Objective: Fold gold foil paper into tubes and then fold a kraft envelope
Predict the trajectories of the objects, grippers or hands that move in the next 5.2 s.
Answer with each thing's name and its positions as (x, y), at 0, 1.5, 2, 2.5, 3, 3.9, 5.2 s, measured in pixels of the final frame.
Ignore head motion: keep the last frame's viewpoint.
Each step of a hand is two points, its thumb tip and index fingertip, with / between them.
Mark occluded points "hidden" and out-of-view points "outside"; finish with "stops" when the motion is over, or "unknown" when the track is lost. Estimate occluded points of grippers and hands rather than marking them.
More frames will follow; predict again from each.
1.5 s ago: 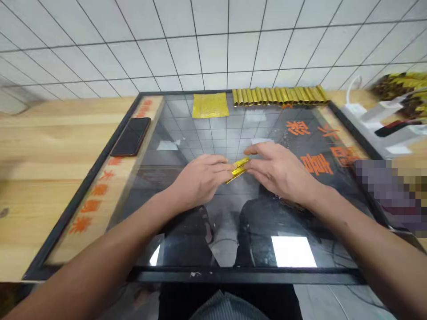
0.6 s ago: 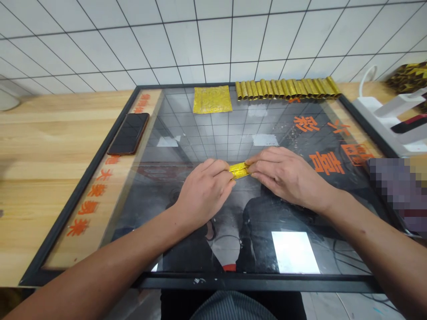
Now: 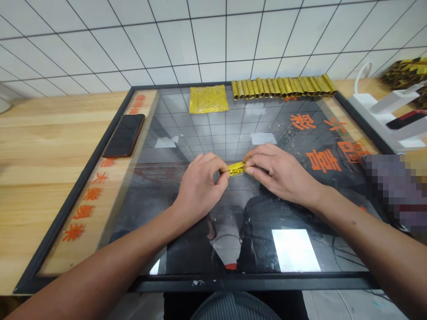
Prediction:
gold foil paper piece: (236, 169) (239, 168) (243, 167) (246, 165) stops
left hand: (222, 173)/(226, 178) (223, 172)/(237, 174) (231, 179)/(237, 173) (245, 193)/(242, 171) (245, 193)/(242, 170) (244, 190)/(242, 165) (240, 187)/(244, 172)
right hand: (247, 170)/(245, 172) (250, 164)/(250, 168) (253, 162)/(256, 167) (260, 156)/(262, 163) (255, 163)/(258, 167) (253, 167)/(254, 167) (253, 166)/(256, 164)

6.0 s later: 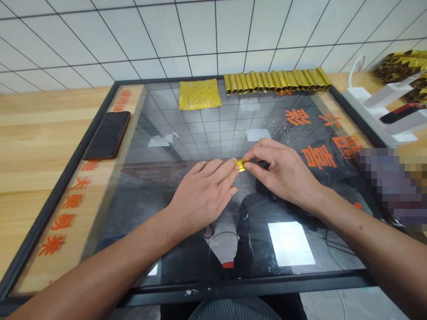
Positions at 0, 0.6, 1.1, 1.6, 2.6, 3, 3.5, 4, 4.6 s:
gold foil paper piece: (240, 165) (239, 165) (230, 169) (230, 169) (234, 167) (234, 167) (237, 165) (240, 161) (240, 162)
left hand: (236, 187)/(238, 169) (234, 186)/(238, 167) (212, 172)/(218, 174) (215, 170)/(217, 178) (216, 183)/(222, 177) (217, 185)/(227, 173) (221, 184)/(232, 173) (228, 175)/(233, 167) (227, 179)/(234, 169)
right hand: (249, 163)/(244, 165) (249, 164)/(240, 167) (249, 166)/(239, 166) (250, 164)/(239, 165) (247, 163)/(252, 169) (246, 165)/(246, 168) (248, 164)/(249, 165) (251, 166)/(251, 163) (246, 161)/(250, 158)

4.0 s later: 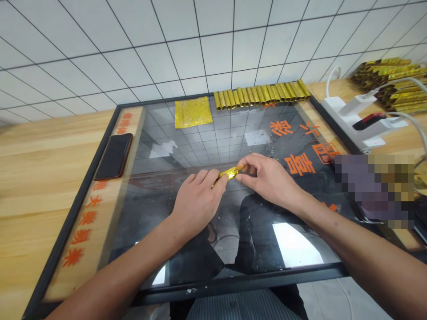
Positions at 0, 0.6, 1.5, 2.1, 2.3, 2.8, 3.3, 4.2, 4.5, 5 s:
gold foil paper piece: (230, 172) (231, 173) (227, 175) (225, 175) (224, 177) (216, 180) (217, 181) (224, 175) (224, 174) (219, 176)
left hand: (220, 186)/(225, 178) (219, 190)/(226, 180) (216, 193)/(224, 180) (217, 193)/(222, 178) (219, 193)/(222, 178) (204, 180)/(206, 183) (206, 178)/(215, 178) (219, 182)/(216, 186) (218, 181)/(216, 186) (211, 182)/(208, 186)
right hand: (240, 176)/(240, 173) (236, 171)/(239, 169) (239, 175)/(231, 168) (232, 186)/(231, 168) (232, 187)/(226, 174) (232, 187)/(225, 176) (232, 187)/(226, 175) (233, 179)/(229, 174) (230, 176)/(229, 174) (229, 173)/(231, 175)

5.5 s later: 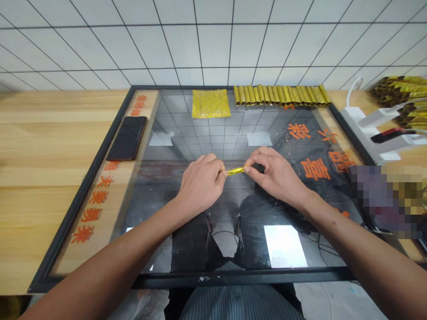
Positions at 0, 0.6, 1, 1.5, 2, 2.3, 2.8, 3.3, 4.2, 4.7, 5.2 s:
gold foil paper piece: (236, 171) (235, 169) (237, 168) (237, 172) (238, 173) (242, 168) (240, 167) (243, 163) (245, 171) (246, 176) (243, 172)
left hand: (222, 171)/(221, 179) (221, 171)/(223, 170) (224, 172)/(225, 174) (230, 174)/(232, 175) (233, 175)/(232, 179) (231, 171)/(230, 180) (231, 171)/(230, 181) (231, 169)/(229, 174) (242, 172)/(236, 176) (240, 169)/(235, 174) (240, 173)/(237, 176)
right hand: (247, 167)/(247, 171) (246, 168)/(246, 169) (244, 170)/(240, 164) (243, 173)/(244, 172) (243, 174)/(243, 175) (245, 172)/(244, 165) (246, 168)/(249, 170) (243, 172)/(247, 159) (238, 176)/(237, 171) (243, 168)/(243, 176) (242, 168)/(244, 177)

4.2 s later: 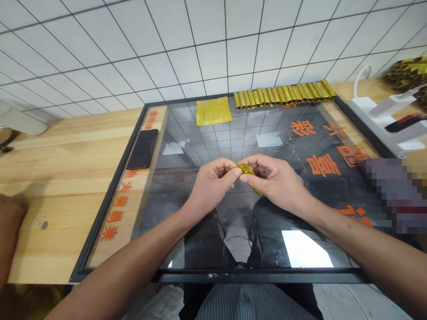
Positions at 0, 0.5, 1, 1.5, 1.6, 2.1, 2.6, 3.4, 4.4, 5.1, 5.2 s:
left hand: (243, 171)/(238, 176) (241, 169)/(237, 174) (242, 173)/(239, 176) (242, 173)/(241, 177) (242, 174)/(241, 178) (242, 173)/(241, 180) (238, 173)/(237, 178) (238, 176)/(237, 177) (235, 165)/(235, 170) (237, 170)/(236, 171) (236, 170)/(236, 171)
right hand: (240, 176)/(239, 171) (242, 167)/(244, 176) (243, 168)/(246, 176) (243, 170)/(245, 177) (243, 170)/(245, 178) (243, 172)/(247, 180) (238, 174)/(241, 181) (242, 178)/(247, 184) (246, 165)/(250, 166) (245, 169)/(246, 170) (246, 168)/(245, 169)

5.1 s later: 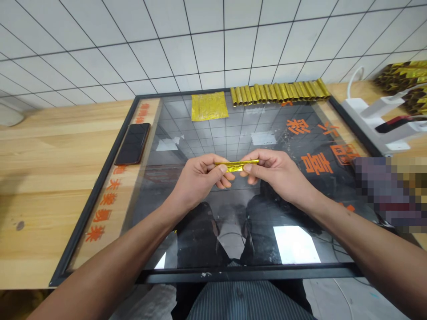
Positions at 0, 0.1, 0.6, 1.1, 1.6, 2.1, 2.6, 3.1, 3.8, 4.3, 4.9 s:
gold foil paper piece: (236, 165) (235, 165) (233, 161) (238, 168) (235, 172) (235, 171) (235, 178) (235, 175) (233, 163) (235, 168) (237, 168)
left hand: (232, 168)/(231, 168) (232, 167)/(231, 168) (230, 163)/(226, 164) (239, 176)/(231, 181) (235, 170)/(232, 175) (227, 172)/(227, 172) (232, 173)/(231, 180) (230, 165)/(226, 167) (226, 160)/(221, 158) (231, 164)/(228, 165) (234, 166)/(233, 165)
right hand: (241, 167)/(241, 168) (241, 165)/(240, 167) (241, 164)/(243, 159) (240, 168)/(249, 178) (239, 173)/(239, 179) (238, 174)/(237, 178) (237, 176)/(235, 182) (242, 167)/(236, 174) (247, 161)/(243, 159) (244, 168)/(241, 155) (245, 162)/(244, 158)

